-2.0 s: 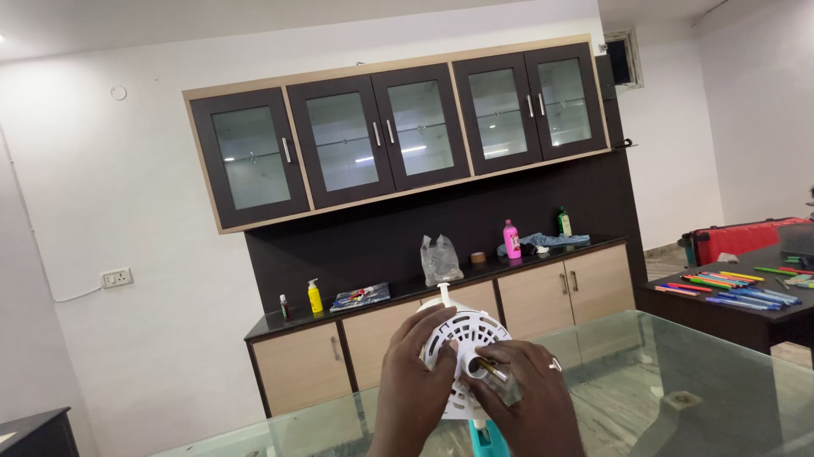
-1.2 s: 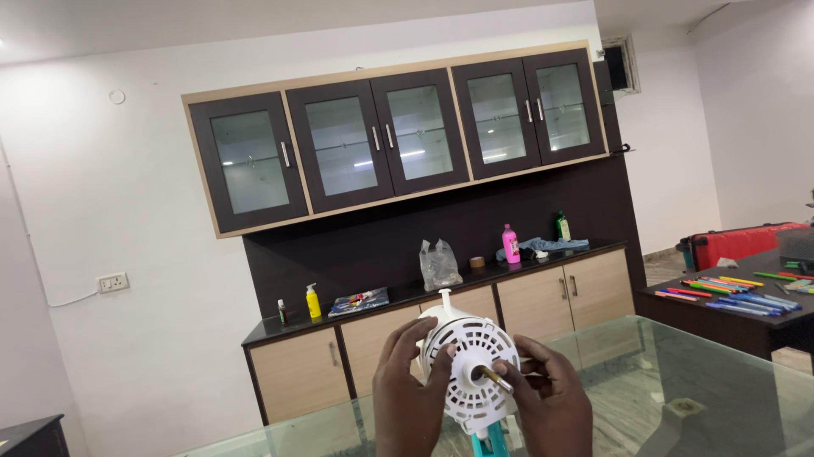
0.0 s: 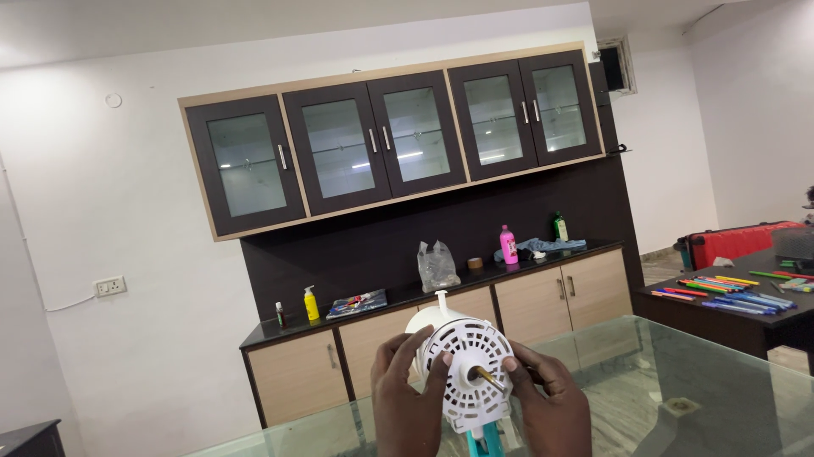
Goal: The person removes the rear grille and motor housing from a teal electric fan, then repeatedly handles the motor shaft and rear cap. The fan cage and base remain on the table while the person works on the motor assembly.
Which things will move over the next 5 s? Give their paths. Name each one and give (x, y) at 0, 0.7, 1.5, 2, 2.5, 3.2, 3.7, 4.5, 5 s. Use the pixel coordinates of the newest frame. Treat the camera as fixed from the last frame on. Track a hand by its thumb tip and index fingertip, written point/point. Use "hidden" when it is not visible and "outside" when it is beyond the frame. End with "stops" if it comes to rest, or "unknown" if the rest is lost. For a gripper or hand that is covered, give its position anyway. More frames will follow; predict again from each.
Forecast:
left hand: (447, 358)/(429, 326) (451, 350)/(440, 318) (452, 368)/(423, 335) (453, 361)/(422, 338) (449, 379)/(418, 331) (447, 371)/(415, 334) (433, 364)/(415, 326) (458, 377)/(422, 331) (464, 371)/(428, 334)
right hand: (508, 358)/(510, 345) (512, 361)/(517, 348) (513, 351)/(513, 342) (503, 357)/(506, 340) (499, 359)/(502, 340) (495, 369)/(504, 346) (490, 382)/(503, 353) (504, 371)/(515, 345) (500, 363)/(510, 336)

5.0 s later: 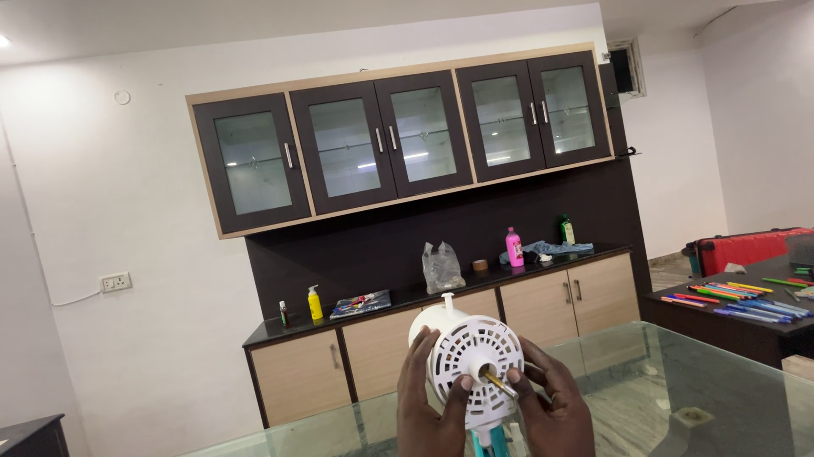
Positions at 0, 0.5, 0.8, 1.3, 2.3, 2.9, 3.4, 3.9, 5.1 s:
left hand: (470, 375)/(434, 337) (466, 376)/(432, 339) (470, 377)/(431, 334) (471, 378)/(434, 335) (476, 393)/(436, 338) (458, 378)/(428, 339) (443, 371)/(434, 343) (443, 373)/(432, 341) (452, 367)/(434, 334)
right hand: (507, 368)/(517, 340) (505, 367)/(517, 335) (506, 367)/(520, 340) (516, 361)/(519, 348) (515, 343)/(511, 336) (505, 341)/(500, 339) (502, 336)/(496, 330) (498, 341)/(490, 334) (512, 347)/(506, 322)

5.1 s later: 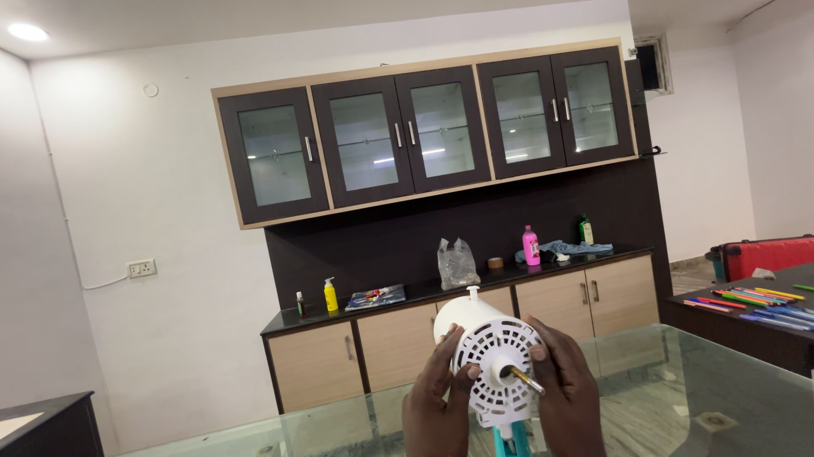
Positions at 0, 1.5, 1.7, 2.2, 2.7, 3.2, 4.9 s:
white round slotted motor cover: (497, 371) (501, 372) (504, 375) (497, 338) stops
teal fan body with white motor housing: (509, 439) (509, 438) (510, 439) (497, 406) stops
left hand: (476, 363)/(457, 329) (477, 367)/(458, 333) (479, 367)/(462, 334) (463, 380)/(429, 335) outside outside outside
right hand: (536, 345)/(530, 320) (535, 346)/(533, 332) (542, 347)/(537, 333) (560, 369)/(570, 349) outside outside outside

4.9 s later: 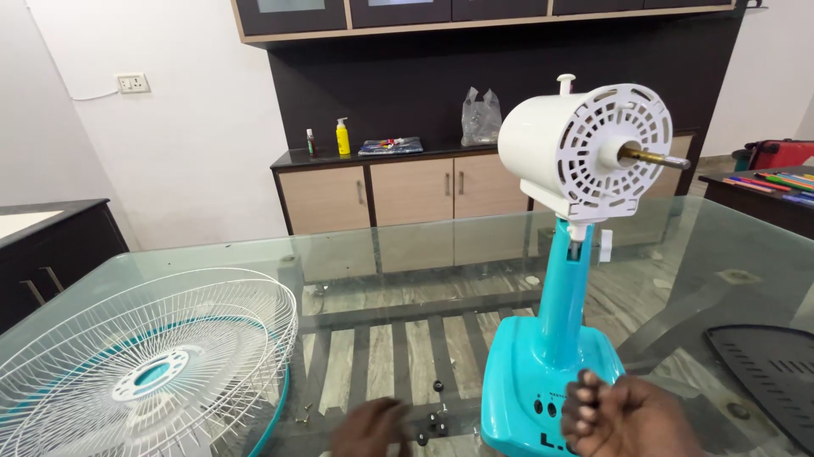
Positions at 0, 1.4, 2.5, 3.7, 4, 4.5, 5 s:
white round slotted motor cover: (616, 152) (723, 94) (574, 169) (531, 226) (516, 206) (503, 144) (506, 173)
teal fan body with white motor housing: (570, 254) (673, 225) (641, 250) (628, 269) (607, 253) (579, 214) (578, 242)
left hand: (401, 423)/(399, 403) (501, 375)/(477, 343) (482, 279)/(468, 284) (524, 333)/(470, 283) (535, 323)/(497, 268) (522, 322)/(499, 263) (500, 337)/(489, 288)
right hand: (601, 389)/(587, 381) (636, 282)/(656, 257) (645, 320)/(626, 290) (673, 349)/(649, 319) (645, 337)/(635, 306) (543, 255)/(539, 255) (514, 255)/(515, 272)

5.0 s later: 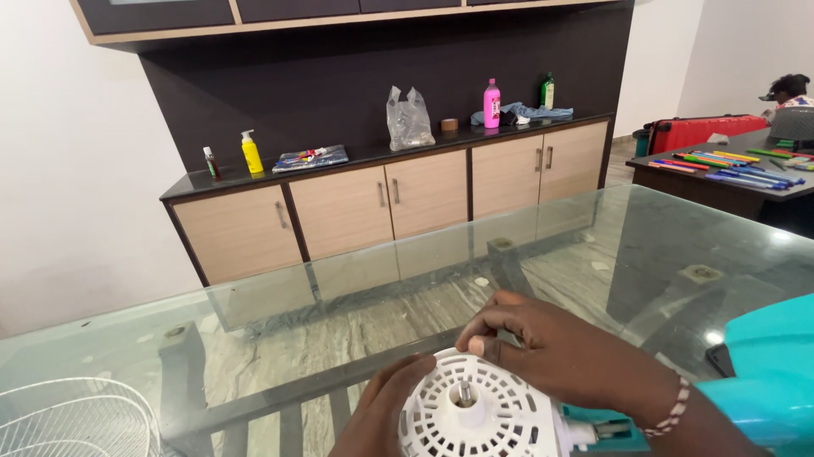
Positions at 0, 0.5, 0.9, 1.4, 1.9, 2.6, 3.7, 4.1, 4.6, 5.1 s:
white round slotted motor cover: (472, 413) (473, 403) (477, 394) (465, 375) (473, 386) (497, 381) (512, 386) (503, 387) (509, 368) (500, 339)
teal fan body with white motor housing: (605, 432) (774, 340) (774, 336) (768, 331) (670, 431) (771, 325) (787, 328) (786, 340) (692, 427) (633, 396)
left hand: (454, 442)/(432, 361) (441, 419)/(418, 357) (463, 444)/(438, 356) (469, 434)/(426, 343) (492, 442)/(429, 332) (478, 405)/(424, 321) (466, 380)/(446, 326) (458, 376)/(453, 329) (489, 387)/(450, 321) (508, 375)/(457, 315)
right hand: (465, 347)/(465, 356) outside/(514, 345) outside/(502, 368) (513, 435)/(483, 343) outside/(480, 324) (538, 456)/(510, 320) outside/(532, 323) (526, 454)/(502, 330) (534, 445)/(506, 344) (510, 377)/(496, 321)

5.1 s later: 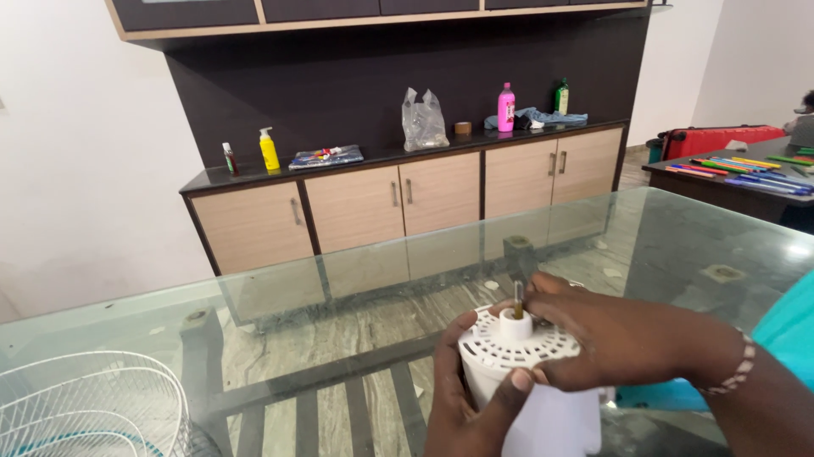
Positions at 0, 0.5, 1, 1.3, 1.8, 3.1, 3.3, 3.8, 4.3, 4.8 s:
white round slotted motor cover: (518, 336) (505, 341) (517, 366) (520, 368) (507, 376) (523, 377) (525, 379) (536, 371) (542, 372) (540, 379)
teal fan body with white motor housing: (649, 396) (638, 399) (651, 419) (655, 424) (642, 428) (655, 426) (655, 425) (668, 420) (671, 422) (677, 430)
left hand: (525, 370)/(475, 313) (497, 375)/(464, 324) (487, 404)/(451, 338) (464, 385)/(457, 348) (458, 384)/(444, 349) (503, 411)/(458, 365) (502, 406)/(454, 356) (514, 391)/(462, 347) (474, 369)/(470, 348) (471, 340)/(488, 349)
right hand: (527, 373)/(513, 321) (528, 291)/(506, 310) (526, 330)/(509, 332) (524, 333)/(510, 335) (517, 323)/(501, 344) (518, 325)/(499, 340) (521, 323)/(498, 338) (532, 318)/(513, 329) (530, 316)/(524, 344) (528, 311)/(526, 343)

